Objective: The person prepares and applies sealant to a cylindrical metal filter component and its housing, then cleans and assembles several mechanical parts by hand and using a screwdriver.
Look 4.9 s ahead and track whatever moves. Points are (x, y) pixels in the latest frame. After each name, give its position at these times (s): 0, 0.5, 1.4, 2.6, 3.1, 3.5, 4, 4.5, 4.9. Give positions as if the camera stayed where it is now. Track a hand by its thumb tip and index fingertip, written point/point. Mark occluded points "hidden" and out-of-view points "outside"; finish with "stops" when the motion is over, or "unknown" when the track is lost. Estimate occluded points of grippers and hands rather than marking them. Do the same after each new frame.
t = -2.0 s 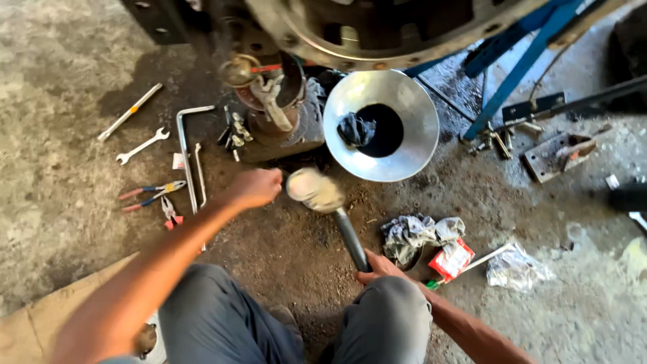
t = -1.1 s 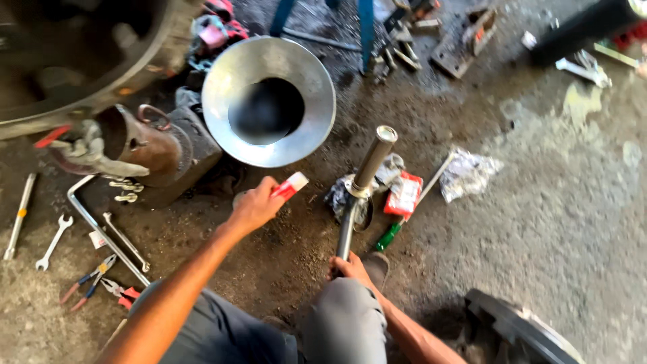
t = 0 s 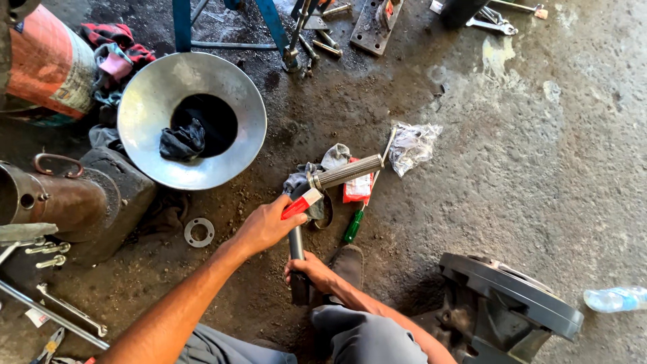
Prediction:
cylindrical metal mesh filter with bent pipe: (314, 182) (321, 186) (282, 219) stops
red and white sealant carton: (300, 204) (297, 195) (314, 197) (248, 177) (242, 230) (259, 237) (188, 256) (124, 273) (76, 285)
red and white sealant tube: hidden hidden hidden (287, 231) (316, 217) (312, 206) (301, 202) (300, 192) (309, 189)
left hand: (304, 218)/(291, 209) (303, 211)/(292, 202) (320, 223)/(319, 204) (199, 141)/(228, 162) (278, 186)/(278, 182) (296, 189)/(300, 191) (288, 183)/(280, 189) (273, 176)/(271, 184) (134, 241)/(129, 243)
right hand: (289, 265)/(289, 263) (292, 262)/(300, 257) (359, 182)/(348, 193) (294, 229)/(275, 227) (315, 220)/(305, 214) (321, 210)/(302, 218) (303, 211)/(305, 208) (299, 199)/(306, 185) (304, 197)/(299, 191)

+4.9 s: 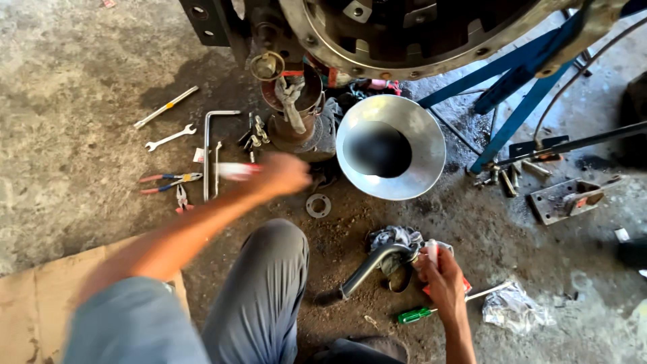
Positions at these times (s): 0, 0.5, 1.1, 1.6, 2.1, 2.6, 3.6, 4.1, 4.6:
cylindrical metal mesh filter with bent pipe: (394, 249) (394, 249) (394, 249) (394, 249) (394, 249) (406, 257) (447, 201) (440, 198) (437, 197)
red and white sealant carton: (238, 171) (150, 160) stops
red and white sealant tube: (433, 255) (421, 234) (436, 229) (442, 230) (447, 253) (445, 302) (521, 242) (495, 220) (500, 225)
left hand: (302, 179)/(296, 177) (402, 154)/(413, 141) (439, 193)/(441, 195) (446, 198)/(445, 201) (412, 187)/(416, 187) (386, 256)/(384, 244) (425, 222)/(417, 233) (421, 219)/(420, 225) (429, 222)/(424, 233)
right hand: (426, 256)/(422, 249) (424, 219)/(410, 216) (443, 220)/(427, 219) (451, 218)/(430, 216) (442, 249)/(441, 240) (451, 301)/(450, 288) (517, 248)/(513, 227) (491, 221)/(490, 211) (498, 228)/(496, 220)

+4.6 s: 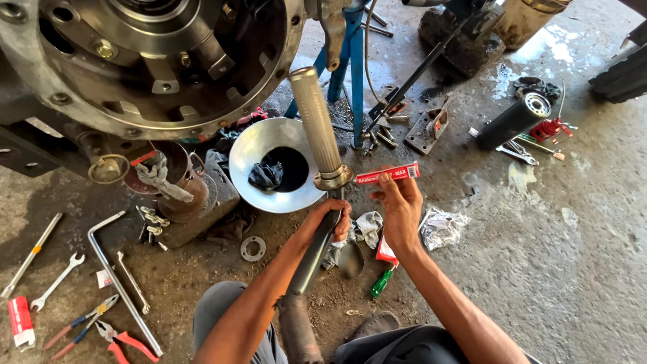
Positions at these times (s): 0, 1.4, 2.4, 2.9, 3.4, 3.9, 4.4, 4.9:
cylindrical metal mesh filter with bent pipe: (334, 180) (340, 186) (340, 198) (342, 206) (348, 191) (350, 195) (349, 197) (353, 199)
red and white sealant tube: (387, 174) (383, 174) (380, 174) (389, 169) (437, 158) (377, 180) (373, 183) (382, 175)
left hand: (342, 203)/(344, 213) (353, 207)/(353, 219) (361, 221)/(362, 225) (360, 221)/(356, 216) (326, 187)/(315, 187) (329, 192)/(318, 194) stops
right hand: (387, 177)/(383, 172) (381, 178)/(377, 173) (380, 176)/(375, 174) (391, 170)/(387, 171) (436, 169)/(432, 163) (371, 189)/(376, 186) (368, 190)/(373, 186) (376, 182)/(381, 185)

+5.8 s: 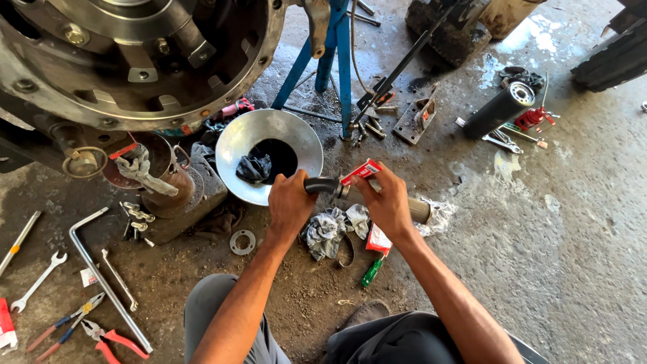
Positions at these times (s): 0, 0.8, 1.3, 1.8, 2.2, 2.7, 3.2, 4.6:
cylindrical metal mesh filter with bent pipe: (339, 188) (334, 176) (332, 174) (327, 170) (329, 172) (322, 168) (326, 174) (326, 172)
red and white sealant tube: (361, 172) (363, 170) (354, 177) (351, 181) (353, 179) (358, 179) (344, 190) (371, 174)
left hand: (318, 185)/(306, 190) (325, 189)/(311, 189) (327, 187)/(311, 188) (325, 185)/(308, 186) (326, 189)/(310, 191) (329, 190)/(324, 201) (336, 195)/(332, 206) (336, 186)/(335, 202)
right hand: (354, 180)/(357, 178) (358, 174)/(359, 165) (346, 182)/(349, 170) (345, 186)/(347, 174) (346, 184)/(347, 169) (350, 183)/(353, 172) (339, 195)/(340, 182) (365, 176)/(368, 170)

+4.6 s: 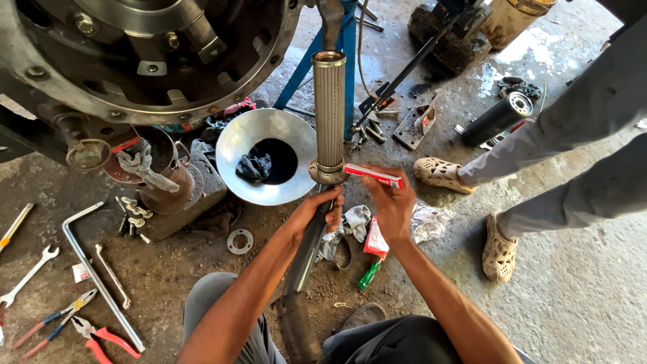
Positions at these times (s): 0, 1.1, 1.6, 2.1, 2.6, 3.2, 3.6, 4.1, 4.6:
cylindrical metal mesh filter with bent pipe: (329, 173) (331, 175) (331, 174) (328, 172) (335, 178) (338, 182) (323, 167) (325, 169) (330, 176)
red and white sealant tube: (374, 176) (377, 177) (358, 187) (373, 181) (386, 174) (399, 168) (359, 187) (357, 187) (360, 182)
left hand: (338, 187)/(337, 203) (341, 193)/(339, 206) (342, 196)/(338, 207) (338, 193)/(338, 198) (344, 200)/(340, 208) (344, 203)/(338, 213) (333, 188)/(332, 190) (334, 188)/(331, 192) (338, 196)/(336, 200)
right hand: (367, 178)/(371, 172) (372, 179)/(376, 175) (350, 189)/(353, 181) (366, 183)/(370, 181) (376, 175)/(380, 172) (385, 171)/(386, 166) (352, 191)/(354, 180) (348, 191)/(353, 185) (406, 167)/(408, 163)

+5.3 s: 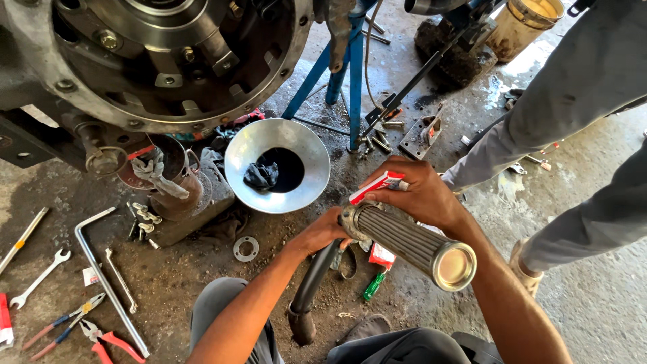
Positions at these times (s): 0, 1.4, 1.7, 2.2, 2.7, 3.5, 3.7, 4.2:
cylindrical metal mesh filter with bent pipe: (354, 220) (329, 195) (310, 181) (315, 190) (329, 196) (332, 204) stops
red and white sealant tube: (376, 186) (409, 184) (398, 208) (391, 228) (380, 222) (385, 236) (386, 238) (377, 245)
left hand: (359, 236)/(354, 236) (346, 206)/(343, 214) (337, 199)/(333, 212) (342, 207)/(340, 217) (354, 222)/(368, 201) (357, 233)/(377, 213) (356, 234)/(380, 217) (358, 236)/(382, 216)
right hand: (371, 197)/(367, 187) (411, 187)/(408, 181) (401, 209)/(402, 197) (395, 230)/(396, 219) (378, 226)/(382, 217) (383, 238)/(386, 234) (386, 243)/(389, 238) (381, 247)/(387, 239)

